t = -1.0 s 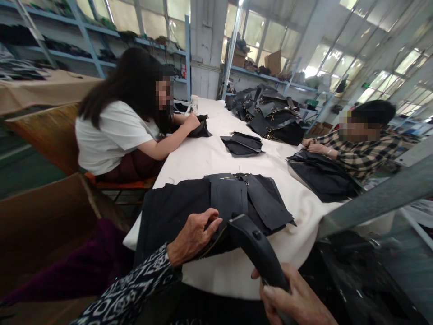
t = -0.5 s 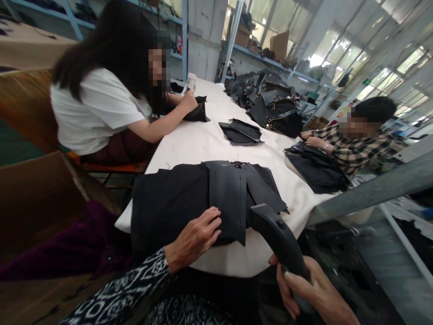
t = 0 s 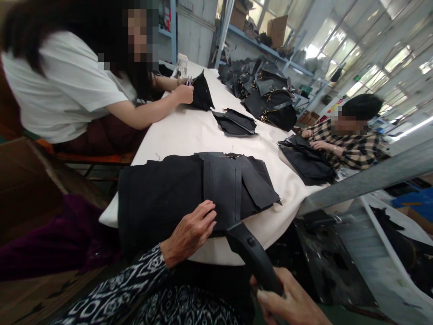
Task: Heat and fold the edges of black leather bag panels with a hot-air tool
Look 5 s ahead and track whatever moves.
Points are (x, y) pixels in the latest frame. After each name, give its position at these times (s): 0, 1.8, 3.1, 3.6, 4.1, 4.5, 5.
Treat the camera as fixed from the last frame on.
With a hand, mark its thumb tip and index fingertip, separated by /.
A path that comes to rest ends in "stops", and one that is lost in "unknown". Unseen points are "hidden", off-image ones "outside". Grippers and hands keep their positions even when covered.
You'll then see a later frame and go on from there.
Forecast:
black hot-air tool: (257, 260) (269, 243) hidden hidden (283, 208) (262, 188) (271, 187)
black leather bag panel: (181, 199) (172, 200) hidden (190, 122) stops
black leather bag panel: (257, 185) (257, 185) (257, 185) (259, 188) (277, 192) (240, 182) (228, 183)
left hand: (213, 222)/(218, 215) (227, 207)/(227, 215) unknown
right hand: (256, 287)/(254, 278) (272, 276)/(261, 263) unknown

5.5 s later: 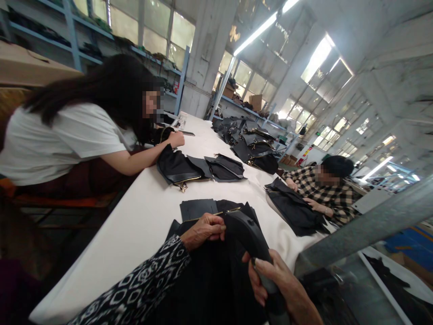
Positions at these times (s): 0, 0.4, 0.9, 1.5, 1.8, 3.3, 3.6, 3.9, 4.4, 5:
black hot-air tool: (252, 242) (250, 237) (252, 238) (278, 237) (298, 268) hidden hidden hidden (240, 259) (229, 230)
black leather bag panel: (215, 269) (215, 266) (216, 266) (224, 267) (232, 278) hidden (259, 312) (240, 308) (216, 278) (199, 266)
left hand: (228, 227)/(224, 238) (231, 231)/(225, 242) (231, 231)/(226, 240) (227, 225)/(227, 230) (216, 219)/(218, 223) (218, 200)/(209, 199) (198, 225)/(189, 229) (198, 219)/(201, 218) (198, 216)/(195, 223) (199, 215)/(195, 222)
right hand: (256, 256)/(247, 256) (248, 248)/(244, 248) (254, 252)/(249, 253) (275, 246)/(266, 250) (297, 281)/(286, 284) unknown

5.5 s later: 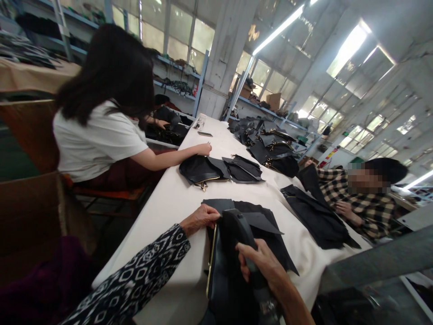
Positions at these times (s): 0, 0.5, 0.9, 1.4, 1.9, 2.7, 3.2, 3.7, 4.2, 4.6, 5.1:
black hot-air tool: (244, 238) (254, 255) (238, 246) (243, 261) (258, 250) (294, 294) outside outside outside outside (351, 322)
black leather bag panel: (240, 266) (241, 271) (243, 270) (244, 271) (244, 273) (256, 281) outside outside (273, 309) (256, 205) (249, 224)
left hand: (223, 216)/(220, 222) (220, 216)/(220, 217) (220, 219)/(221, 217) (221, 218)/(222, 217) (217, 221)/(223, 223) (236, 216)/(234, 220) (261, 234)/(258, 238) (266, 239)/(262, 244) (253, 230)/(250, 237) (259, 145)/(254, 151) (259, 250)/(255, 250)
right hand: (238, 244)/(240, 252) (250, 269)/(249, 275) (229, 260)/(234, 271) (238, 285)/(239, 280) (248, 265)/(252, 280) unknown

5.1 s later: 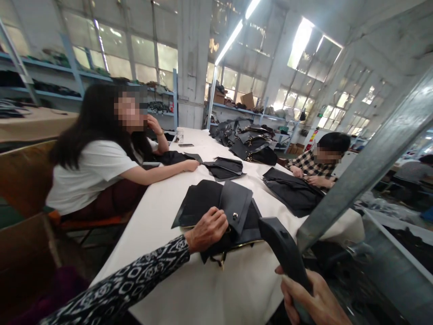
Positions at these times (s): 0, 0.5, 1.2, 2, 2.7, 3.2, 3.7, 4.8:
black hot-air tool: (286, 251) (267, 252) (261, 242) (259, 249) (256, 249) (279, 260) (275, 269) (243, 246)
left hand: (226, 225)/(225, 227) (219, 234)/(218, 226) (217, 232)/(220, 227) (216, 231)/(219, 226) (211, 228)/(215, 223) (230, 239)/(234, 239) (225, 242)/(228, 244) (213, 229)/(215, 229)
right hand: (278, 271)/(276, 278) (260, 269)/(259, 274) (254, 244)/(254, 254) (254, 257)/(257, 265) (252, 260)/(263, 276) (278, 281)/(287, 304) (275, 291)/(275, 300) (240, 260)/(251, 277)

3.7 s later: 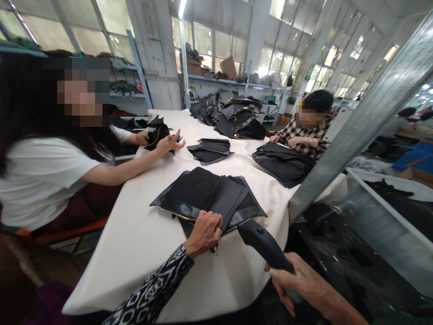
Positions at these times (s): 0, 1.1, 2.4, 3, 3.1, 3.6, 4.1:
black hot-air tool: (268, 248) (232, 232) (256, 227) (273, 236) (275, 236) (259, 244) (243, 230)
black leather bag panel: (202, 199) (194, 198) (201, 199) (190, 168) (200, 198) (202, 199) (197, 198)
left hand: (215, 228)/(218, 231) (199, 219)/(201, 219) (202, 216)/(203, 212) (208, 182)/(209, 185) (224, 218)/(226, 218) (220, 235)/(219, 221) (215, 233)/(218, 221)
right hand: (268, 272)/(269, 278) (230, 249)/(242, 263) (254, 246)/(264, 264) (272, 257)/(283, 282) (275, 258)/(281, 278) (258, 266)/(260, 275) (240, 242)/(244, 252)

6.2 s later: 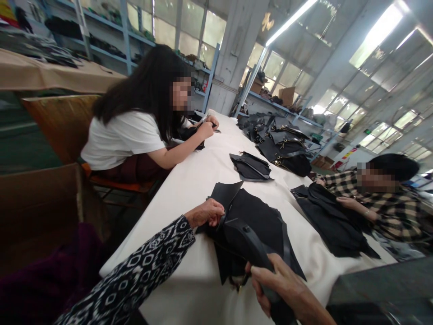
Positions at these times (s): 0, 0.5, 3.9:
black hot-air tool: (252, 248) (258, 236) (321, 314)
black leather bag panel: (249, 221) (254, 221) (250, 235)
left hand: (225, 214)/(222, 216) (224, 213)/(219, 214) (228, 269)/(237, 260)
right hand: (252, 266)/(251, 276) (259, 251)/(254, 253) outside

